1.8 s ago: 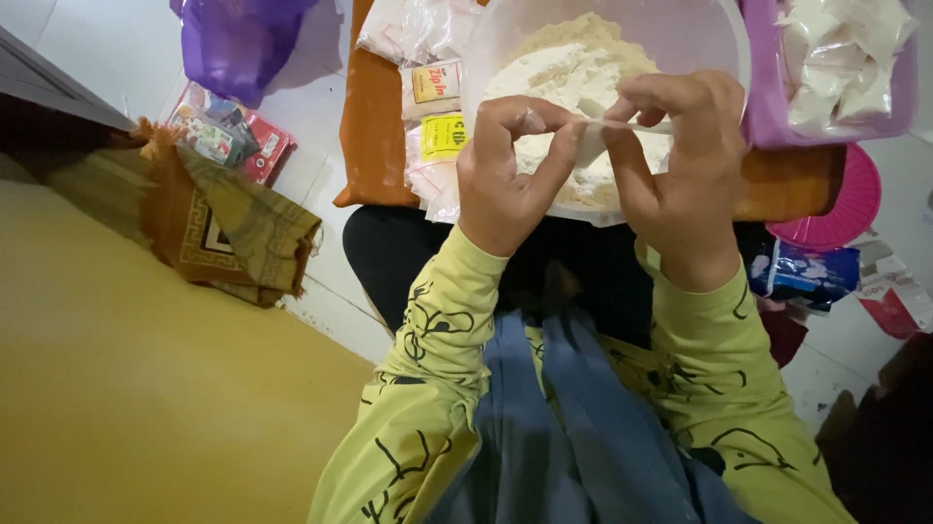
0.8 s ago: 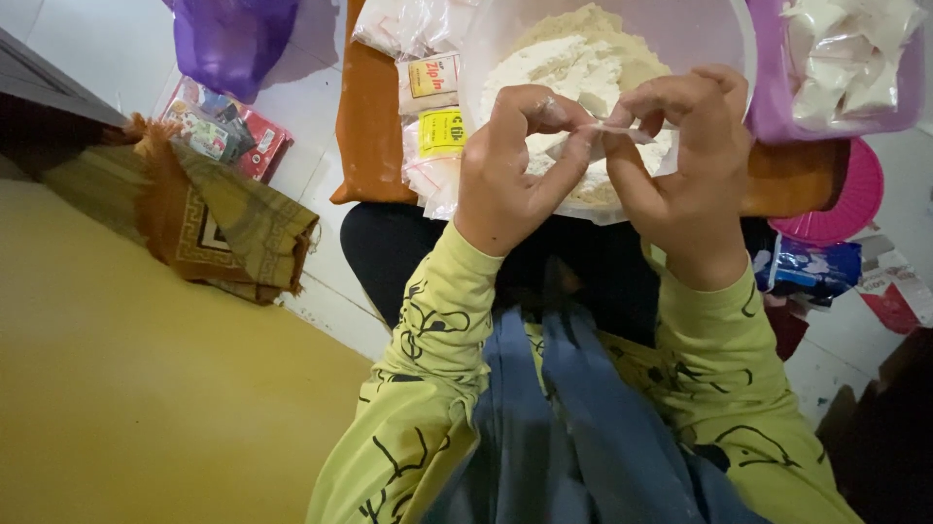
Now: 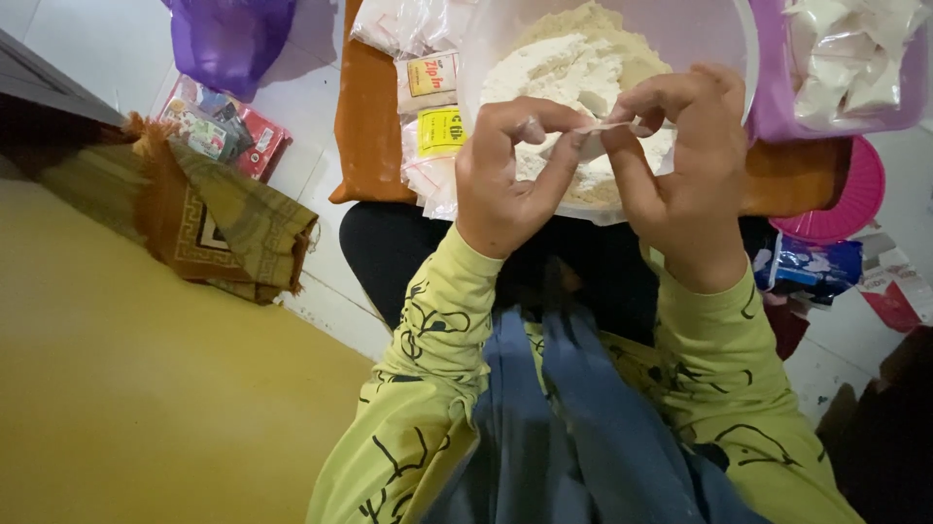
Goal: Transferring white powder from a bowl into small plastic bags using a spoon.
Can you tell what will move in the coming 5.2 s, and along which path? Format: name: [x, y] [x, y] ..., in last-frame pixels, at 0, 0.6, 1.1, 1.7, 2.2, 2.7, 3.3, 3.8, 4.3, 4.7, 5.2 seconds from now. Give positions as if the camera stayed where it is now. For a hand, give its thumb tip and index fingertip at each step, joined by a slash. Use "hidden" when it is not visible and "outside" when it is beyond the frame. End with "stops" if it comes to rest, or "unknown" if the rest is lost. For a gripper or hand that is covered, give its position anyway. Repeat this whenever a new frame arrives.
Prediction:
small powder-filled plastic bag: [598, 135] [593, 131] [768, 92] hidden hidden [722, 30] stops
left hand: [575, 135]/[535, 132] [559, 127]/[511, 140] [629, 170]/[575, 99] [631, 179]/[574, 202] [627, 187]/[566, 208] [623, 163]/[571, 192] [561, 93]/[541, 75] [445, 14]/outside unknown
right hand: [612, 129]/[626, 101] [607, 127]/[607, 109] [773, 91]/[785, 85] [732, 26]/[745, 33] [737, 27]/[748, 18] [776, 129]/[765, 103] [675, 122]/[676, 109] [724, 128]/[725, 115] [682, 143]/[695, 126] [666, 149]/[682, 130] [638, 182]/[655, 109]

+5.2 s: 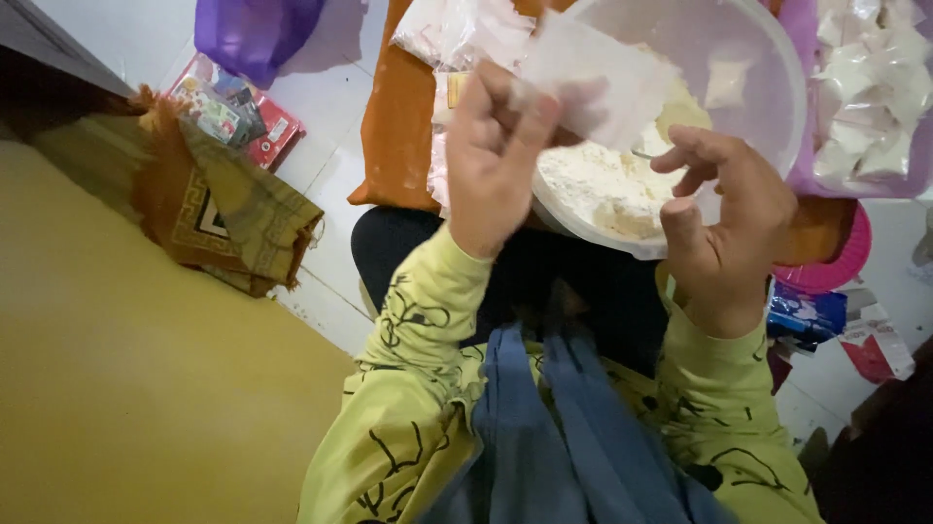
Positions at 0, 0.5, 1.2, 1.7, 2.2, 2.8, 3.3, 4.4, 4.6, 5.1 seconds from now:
small clear zip bag: [595, 82] [609, 151] [601, 169] [603, 184] [599, 190] [597, 193] [607, 176] [603, 159] [596, 161] [610, 199]
left hand: [546, 108]/[510, 119] [588, 177]/[537, 120] [623, 195]/[605, 129] [623, 214]/[607, 133] [624, 216]/[603, 140] [627, 214]/[604, 145] [608, 216]/[561, 147] [591, 212]/[581, 175] [591, 213]/[571, 176] [592, 220]/[564, 193]
right hand: [660, 190]/[672, 135] [664, 166]/[660, 148] [634, 175]/[649, 159] [634, 191]/[648, 177] [638, 194]/[644, 177] [638, 193]/[643, 177] [653, 199]/[694, 176] [601, 212]/[630, 191] [604, 210]/[630, 191] [640, 194]/[646, 197]

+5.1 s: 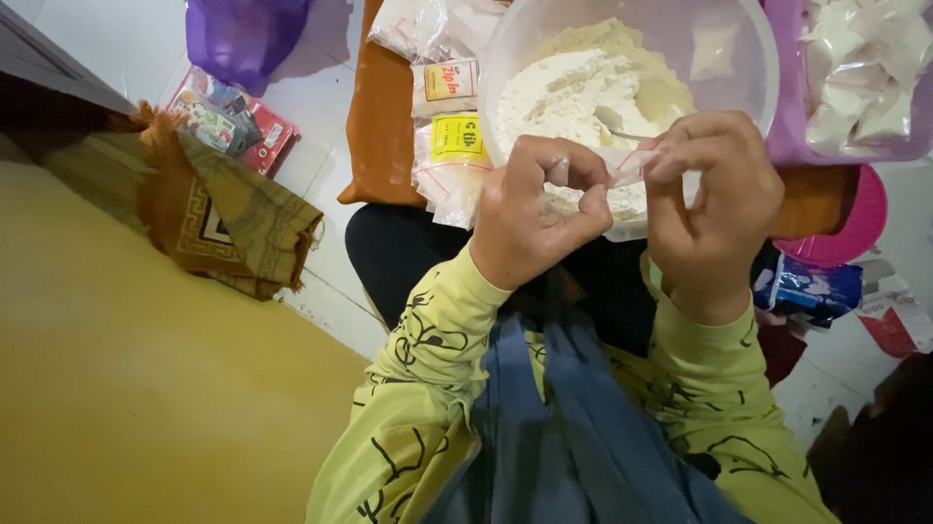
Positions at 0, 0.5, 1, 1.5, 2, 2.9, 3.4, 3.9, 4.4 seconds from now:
small clear zip bag: [620, 169] [605, 159] [612, 171] [606, 169] [607, 184] [592, 188] [576, 176] [536, 136] [546, 128]
long metal spoon: [630, 135] [630, 135] [630, 135] [630, 135] [630, 135] [630, 135] [630, 135] [630, 135] [658, 143]
left hand: [599, 192]/[570, 162] [587, 184]/[539, 173] [570, 164]/[541, 118] [621, 205]/[602, 152] [613, 181]/[618, 114] [608, 195]/[595, 147] [614, 192]/[582, 142] [590, 156]/[556, 104] [590, 151]/[570, 110]
right hand: [653, 162]/[660, 166] [631, 215]/[611, 171] [685, 237]/[648, 183] [664, 247]/[626, 175] [647, 258]/[611, 197] [618, 267]/[601, 211] [645, 252]/[621, 174] [724, 158]/[752, 105] [723, 153]/[745, 147]

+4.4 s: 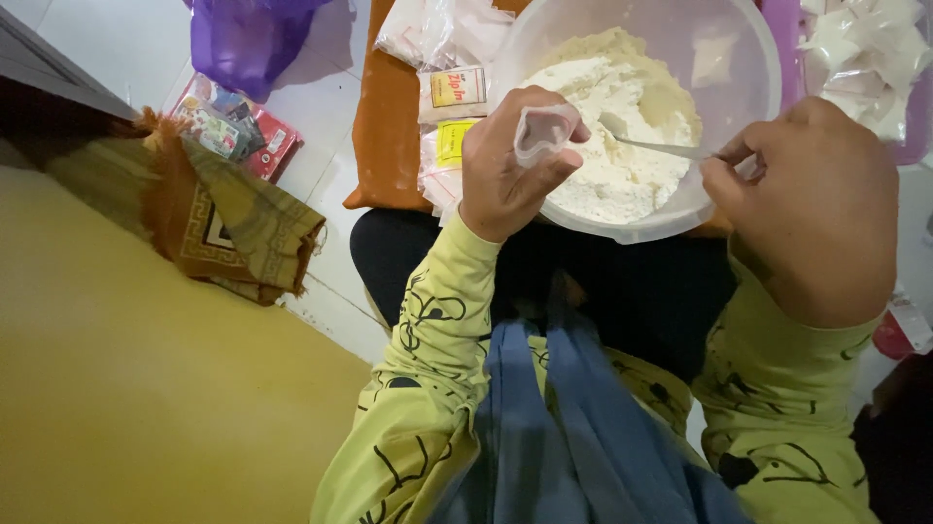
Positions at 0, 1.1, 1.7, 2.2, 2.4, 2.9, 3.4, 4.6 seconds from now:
small clear zip bag: [544, 134] [540, 137] [550, 138] [555, 135] [566, 132] [578, 132] [582, 134] [562, 139]
long metal spoon: [653, 146] [656, 119] [754, 98] [764, 92] [762, 92] [775, 99] [710, 142] [779, 101]
left hand: [588, 155]/[567, 115] [592, 172]/[559, 123] [603, 173]/[566, 121] [610, 164]/[577, 125] [618, 160]/[576, 101] [624, 161]/[582, 103] [628, 168]/[586, 106] [610, 174]/[581, 136]
right hand: [719, 156]/[741, 151] [679, 96]/[675, 104] [894, 75]/[851, 80] [917, 74]/[870, 77] [919, 74]/[873, 75] [929, 101]/[888, 108] [873, 129]/[829, 135] [913, 128]/[876, 103]

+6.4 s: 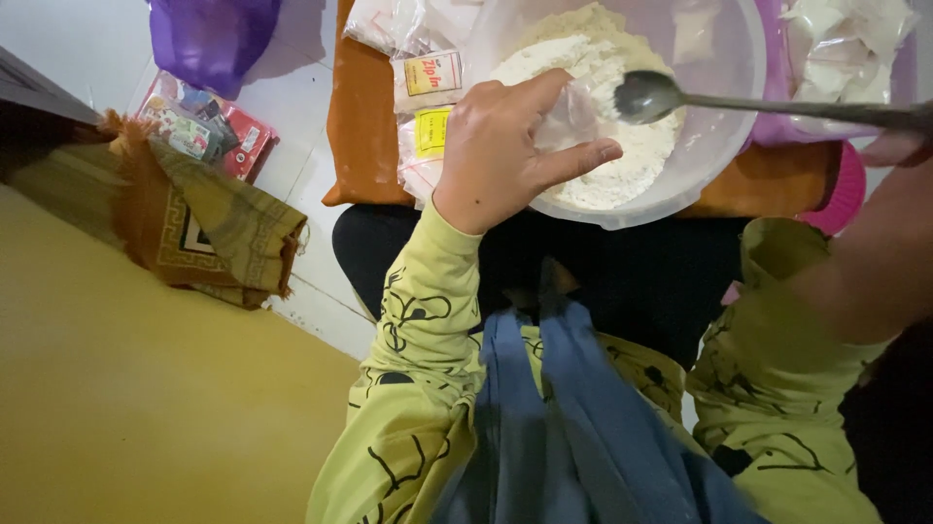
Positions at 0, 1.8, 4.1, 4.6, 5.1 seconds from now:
long metal spoon: hidden [771, 114] hidden [723, 125] [684, 165]

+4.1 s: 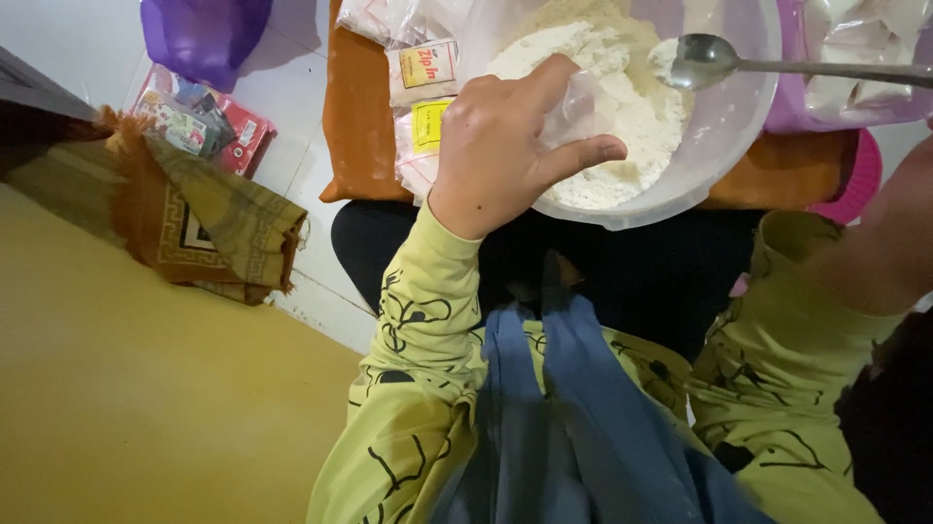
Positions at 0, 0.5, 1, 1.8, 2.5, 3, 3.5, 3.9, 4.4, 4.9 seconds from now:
long metal spoon: hidden [729, 115] [688, 156] [692, 167] [741, 42] [712, 127] [746, 54] [723, 82] [750, 66] [718, 110]
left hand: [626, 149]/[566, 81] [625, 154]/[570, 82] [624, 149]/[569, 82] [624, 153]/[569, 87] [625, 150]/[569, 112] [629, 154]/[569, 116] [627, 156]/[573, 115] [631, 159]/[574, 116] [631, 152]/[568, 94] [628, 150]/[569, 83]

